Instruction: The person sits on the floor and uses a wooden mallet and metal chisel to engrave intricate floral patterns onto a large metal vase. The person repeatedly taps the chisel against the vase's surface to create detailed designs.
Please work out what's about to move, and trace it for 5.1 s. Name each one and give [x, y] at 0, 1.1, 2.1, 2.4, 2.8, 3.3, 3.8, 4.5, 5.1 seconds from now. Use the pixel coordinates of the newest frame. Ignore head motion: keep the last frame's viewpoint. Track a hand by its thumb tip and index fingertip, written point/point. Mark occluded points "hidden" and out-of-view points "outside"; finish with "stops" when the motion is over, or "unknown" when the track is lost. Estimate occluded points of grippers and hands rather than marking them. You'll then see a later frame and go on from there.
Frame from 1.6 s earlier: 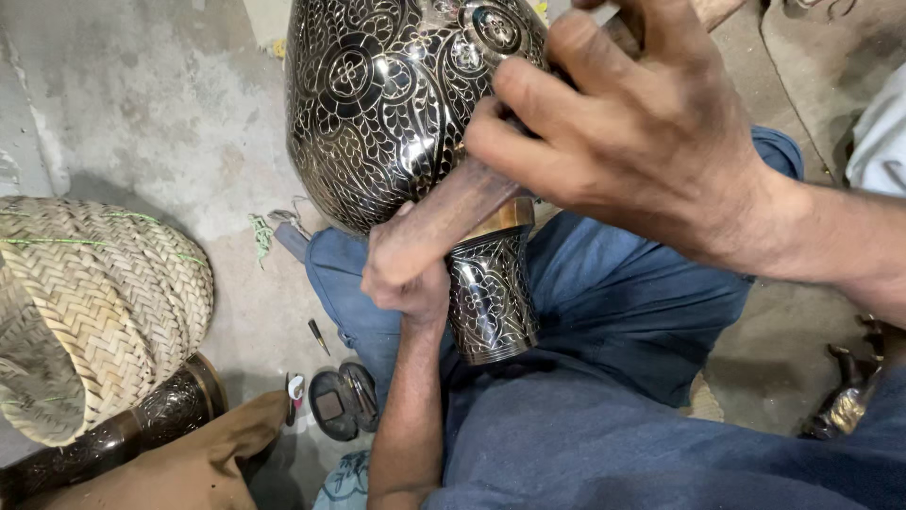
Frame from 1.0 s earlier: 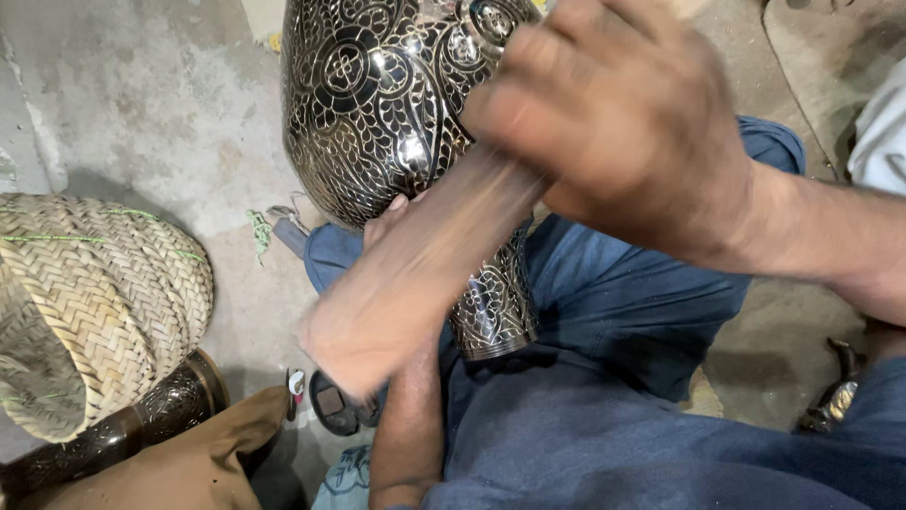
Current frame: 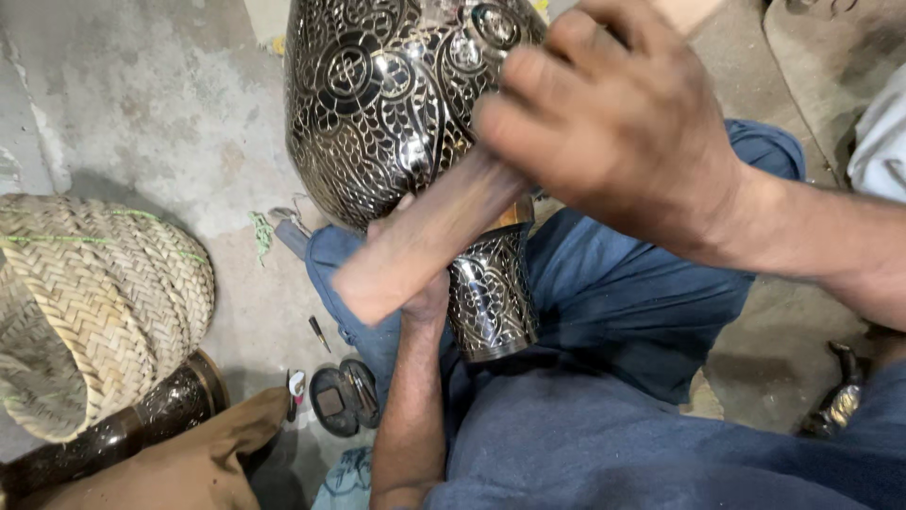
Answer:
wooden mallet stick: [510, 163] [546, 104] [519, 128] [538, 127] [544, 126] [542, 116] [540, 113] [535, 151] [552, 142]
left hand: [428, 218]/[412, 209] [442, 191]/[421, 189] [443, 211]/[434, 202] [439, 210]/[435, 204] [434, 209]/[435, 206] [438, 206]/[437, 208] [440, 209]/[435, 209] [437, 211]/[430, 207] [437, 212]/[427, 206]
right hand: [520, 123]/[531, 117] [575, 70]/[570, 57] [549, 103]/[537, 83] [531, 88]/[553, 81] [546, 108]/[559, 100] [561, 93]/[550, 79] [538, 83]/[536, 74] [551, 99]/[557, 100] [572, 110]/[574, 102]

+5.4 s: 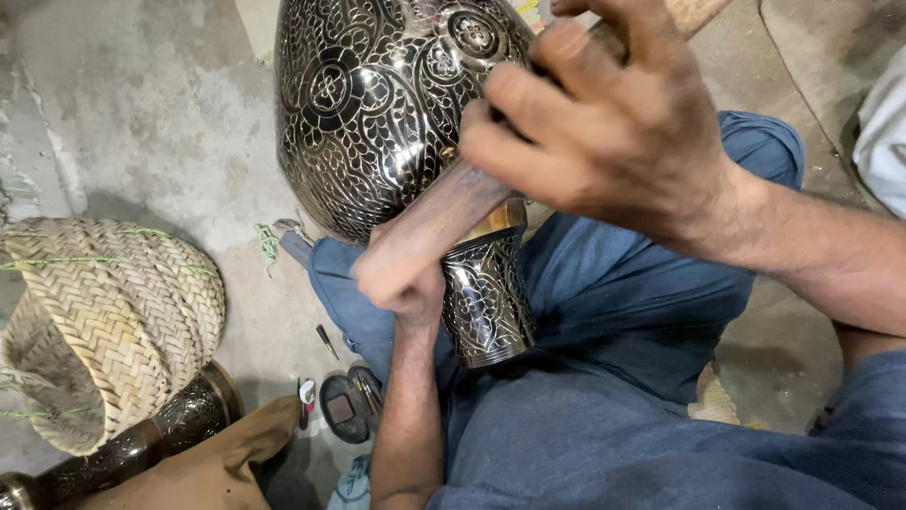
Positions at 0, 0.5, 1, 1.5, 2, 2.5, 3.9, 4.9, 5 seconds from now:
wooden mallet stick: [521, 144] [524, 142] [527, 147] [549, 131] [578, 128] [576, 143] [580, 129] [583, 144] [572, 167]
small metal chisel: hidden hidden hidden [411, 233] [441, 218] hidden [431, 227] hidden hidden
left hand: [429, 223]/[418, 216] [427, 225]/[413, 217] [436, 225]/[417, 208] [449, 214]/[438, 191] [448, 208]/[443, 189] [439, 208]/[436, 200] [440, 212]/[430, 198] [447, 212]/[442, 193] [448, 211]/[444, 190]
right hand: [506, 124]/[519, 117] [501, 116]/[520, 110] [515, 130]/[525, 124] [559, 150]/[552, 98] [592, 111]/[583, 77] [588, 125]/[577, 102] [587, 107]/[579, 94] [564, 119]/[568, 114] [573, 126]/[569, 111]

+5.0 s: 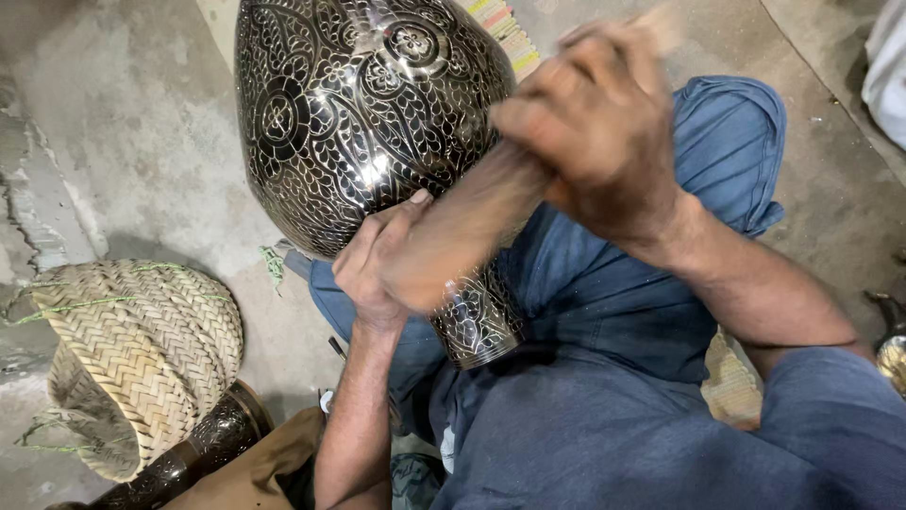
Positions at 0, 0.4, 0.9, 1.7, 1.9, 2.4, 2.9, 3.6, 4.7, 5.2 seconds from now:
wooden mallet stick: [524, 167] [534, 154] [539, 169] [596, 169] [569, 154] [571, 136] [560, 141] [538, 154] [545, 142] [534, 134]
left hand: [423, 222]/[413, 203] [433, 227]/[412, 199] [411, 227]/[421, 206] [442, 223]/[443, 200] [446, 222]/[450, 190] [441, 220]/[435, 204] [443, 218]/[440, 195] [430, 214]/[438, 203] [428, 210]/[424, 184] [431, 211]/[421, 187]
right hand: [520, 125]/[508, 114] [510, 130]/[510, 125] [535, 136]/[528, 126] [549, 132]/[577, 112] [565, 135]/[576, 120] [576, 115]/[574, 101] [539, 105]/[547, 101] [539, 132]/[532, 117] [548, 115]/[546, 91] [548, 106]/[537, 80]

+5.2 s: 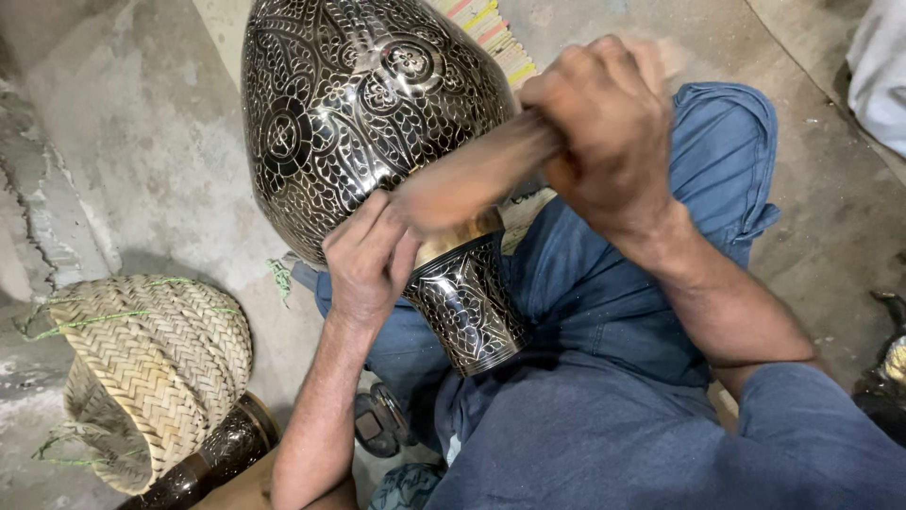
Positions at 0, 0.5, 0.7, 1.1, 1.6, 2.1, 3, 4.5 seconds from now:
wooden mallet stick: [531, 139] [545, 138] [531, 146] [531, 143] [549, 135] [523, 136] [531, 134] [484, 124]
left hand: [431, 215]/[421, 193] [427, 214]/[420, 190] [430, 217]/[420, 192] [423, 215]/[415, 200] [426, 212]/[421, 186] [432, 205]/[425, 175] [426, 203]/[421, 174] [406, 218]/[386, 204]
right hand: [544, 111]/[533, 86] [520, 104]/[538, 84] [544, 117]/[528, 98] [542, 120]/[532, 99] [529, 125]/[528, 103] [549, 143]/[537, 116] [541, 120]/[535, 102] [494, 92]/[488, 84]

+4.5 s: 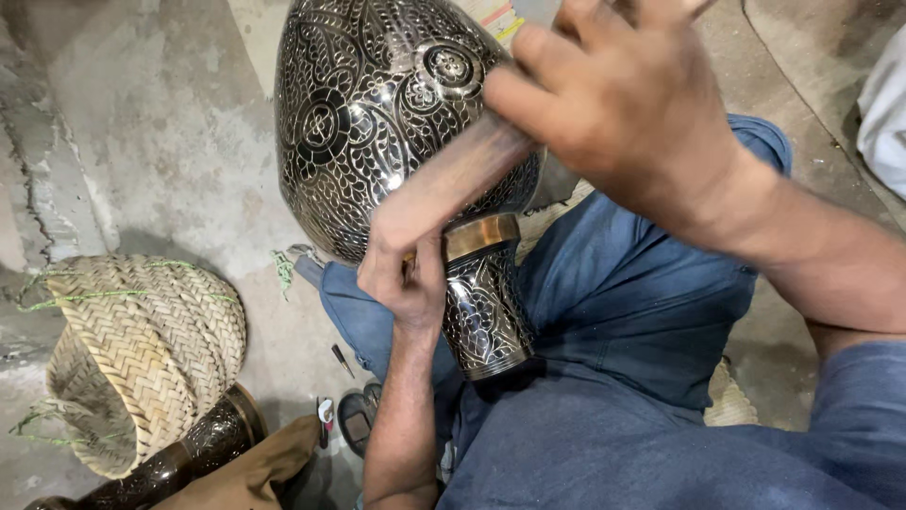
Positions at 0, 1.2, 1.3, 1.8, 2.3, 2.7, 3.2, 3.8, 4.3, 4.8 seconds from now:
wooden mallet stick: [517, 130] [513, 117] [527, 123] [516, 106] [507, 127] [529, 130] [524, 148] [524, 124] [531, 125] [548, 104]
small metal chisel: hidden [411, 222] [405, 244] [408, 221] [408, 245] hidden hidden hidden hidden [343, 192]
left hand: [424, 218]/[406, 203] [425, 220]/[412, 206] [426, 215]/[412, 201] [426, 215]/[396, 191] [428, 221]/[413, 214] [428, 214]/[415, 207] [427, 219]/[418, 209] [436, 209]/[416, 192] [428, 216]/[417, 204] [367, 195]/[363, 192]
right hand: [528, 101]/[525, 92] [532, 120]/[521, 87] [524, 104]/[520, 86] [534, 106]/[524, 69] [522, 145]/[498, 92] [533, 109]/[531, 103] [536, 120]/[523, 109] [542, 112]/[535, 84] [550, 111]/[549, 93] [550, 115]/[551, 75]

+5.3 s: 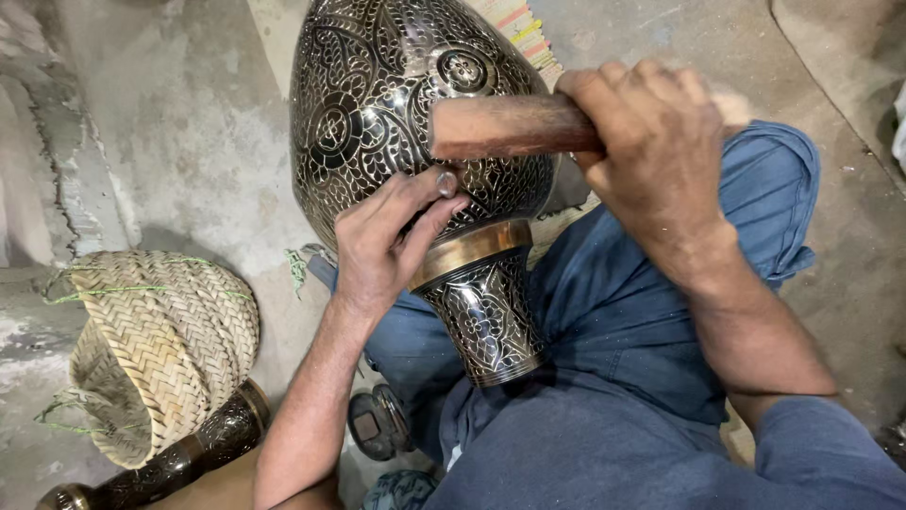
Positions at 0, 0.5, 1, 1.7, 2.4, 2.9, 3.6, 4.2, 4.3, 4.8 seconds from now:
wooden mallet stick: [580, 122] [607, 82] [568, 130] [577, 131] [587, 99] [582, 141] [597, 143] [595, 163] [583, 148] [554, 159]
small metal chisel: [443, 184] [448, 175] hidden hidden [468, 159] [477, 157] [489, 155] [485, 171] [463, 173] [352, 187]
large black engraved metal vase: [429, 150] [429, 150] [429, 150] [429, 150] [429, 150] [429, 150] [429, 150] [424, 157] [416, 155] [359, 189]
left hand: [460, 206]/[449, 171] [450, 202]/[443, 169] [455, 197]/[448, 166] [456, 193]/[446, 161] [459, 193]/[457, 146] [458, 192]/[456, 151] [465, 192]/[468, 144] [472, 195]/[481, 149] [477, 194]/[483, 149] [375, 199]/[363, 181]
right hand: [585, 117]/[576, 85] [589, 121]/[582, 85] [588, 149]/[581, 110] [585, 115]/[586, 91] [590, 122]/[592, 90] [595, 124]/[605, 84] [588, 138]/[598, 115] [594, 138]/[615, 127] [591, 168]/[603, 133] [560, 167]/[561, 145]

